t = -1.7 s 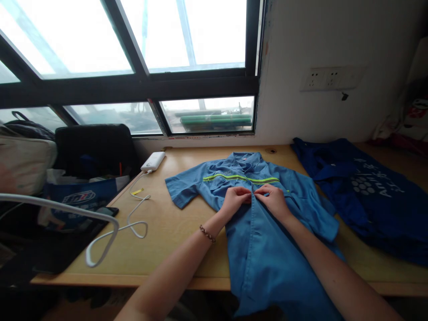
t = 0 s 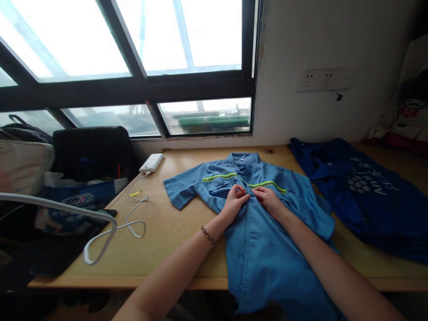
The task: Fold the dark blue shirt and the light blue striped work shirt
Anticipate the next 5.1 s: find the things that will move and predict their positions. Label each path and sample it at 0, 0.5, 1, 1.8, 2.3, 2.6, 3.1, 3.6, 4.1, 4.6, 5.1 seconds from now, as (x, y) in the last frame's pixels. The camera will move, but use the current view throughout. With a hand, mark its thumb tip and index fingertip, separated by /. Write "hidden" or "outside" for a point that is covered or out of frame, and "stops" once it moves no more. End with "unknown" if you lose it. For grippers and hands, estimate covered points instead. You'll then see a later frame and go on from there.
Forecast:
left hand: (251, 195)/(245, 192) (250, 196)/(248, 185) (248, 190)/(248, 175) (247, 210)/(244, 207) (246, 197)/(243, 198) (244, 194)/(242, 196) (247, 197)/(244, 198) (248, 198)/(242, 196) (242, 197)/(239, 193) (241, 196)/(239, 191) (244, 196)/(241, 189)
right hand: (252, 191)/(253, 193) (242, 207)/(248, 208) (246, 207)/(250, 207) (258, 197)/(250, 193) (254, 193)/(248, 195) (252, 195)/(248, 195) (250, 197)/(247, 196) (246, 202)/(249, 203) (244, 201)/(247, 194) (244, 203)/(242, 193) (250, 193)/(244, 191)

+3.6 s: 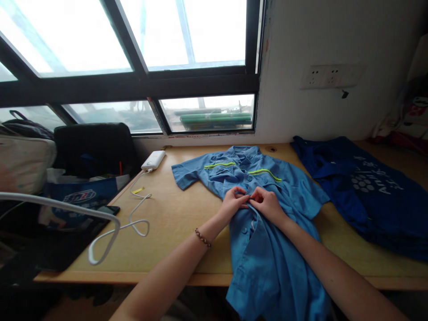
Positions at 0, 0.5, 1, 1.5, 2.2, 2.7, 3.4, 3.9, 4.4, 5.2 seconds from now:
left hand: (251, 196)/(245, 194) (246, 195)/(242, 191) (245, 194)/(243, 189) (248, 194)/(244, 187) (246, 193)/(244, 186) (251, 204)/(247, 179) (249, 195)/(244, 181) (246, 192)/(243, 184) (252, 216)/(248, 211) (251, 205)/(247, 203)
right hand: (250, 200)/(253, 201) (248, 199)/(251, 193) (248, 201)/(246, 191) (254, 191)/(248, 189) (258, 187)/(251, 186) (247, 201)/(248, 206) unknown

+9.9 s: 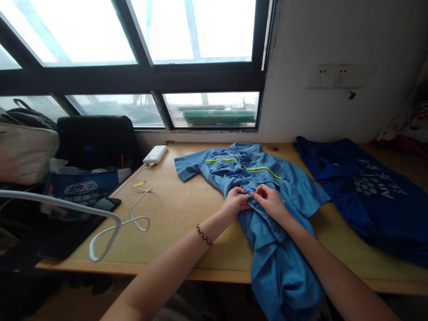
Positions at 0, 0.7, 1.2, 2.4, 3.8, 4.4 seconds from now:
light blue work shirt with yellow stripe: (264, 219) (262, 217) (262, 217) (259, 209) stops
left hand: (252, 196)/(244, 192) (255, 195)/(246, 189) (256, 198)/(247, 191) (237, 180)/(231, 181) (251, 193)/(248, 193) (254, 194)/(250, 193)
right hand: (252, 193)/(256, 197) (254, 190)/(257, 198) (253, 190)/(256, 199) (260, 186)/(258, 186) (259, 187)/(259, 195) (255, 192)/(254, 193)

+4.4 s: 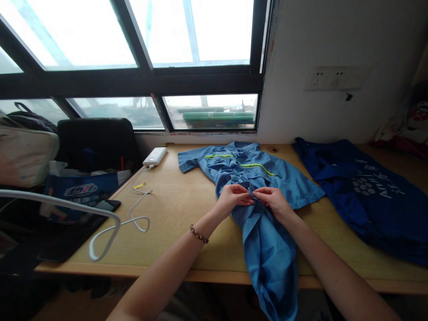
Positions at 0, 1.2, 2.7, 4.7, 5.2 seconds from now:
light blue work shirt with yellow stripe: (259, 210) (255, 216) (259, 212) (271, 219) (261, 225)
left hand: (252, 195)/(248, 194) (245, 190)/(237, 187) (254, 195)/(253, 194) (218, 225)/(198, 209) unknown
right hand: (253, 193)/(253, 194) (247, 200)/(244, 187) (257, 190)/(255, 190) unknown

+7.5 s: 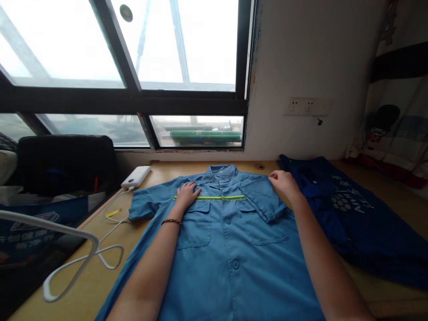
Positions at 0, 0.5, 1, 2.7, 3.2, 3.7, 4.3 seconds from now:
light blue work shirt with yellow stripe: (231, 241) (229, 242) hidden (233, 209) (238, 205) (238, 233) (242, 232)
left hand: (200, 189)/(198, 185) (165, 187)/(162, 184) unknown
right hand: (266, 178)/(266, 177) (259, 191)/(263, 185) (259, 191)/(263, 186) (274, 146)/(277, 145) (304, 183)/(304, 177) (310, 234)/(299, 224) (316, 267)/(301, 244)

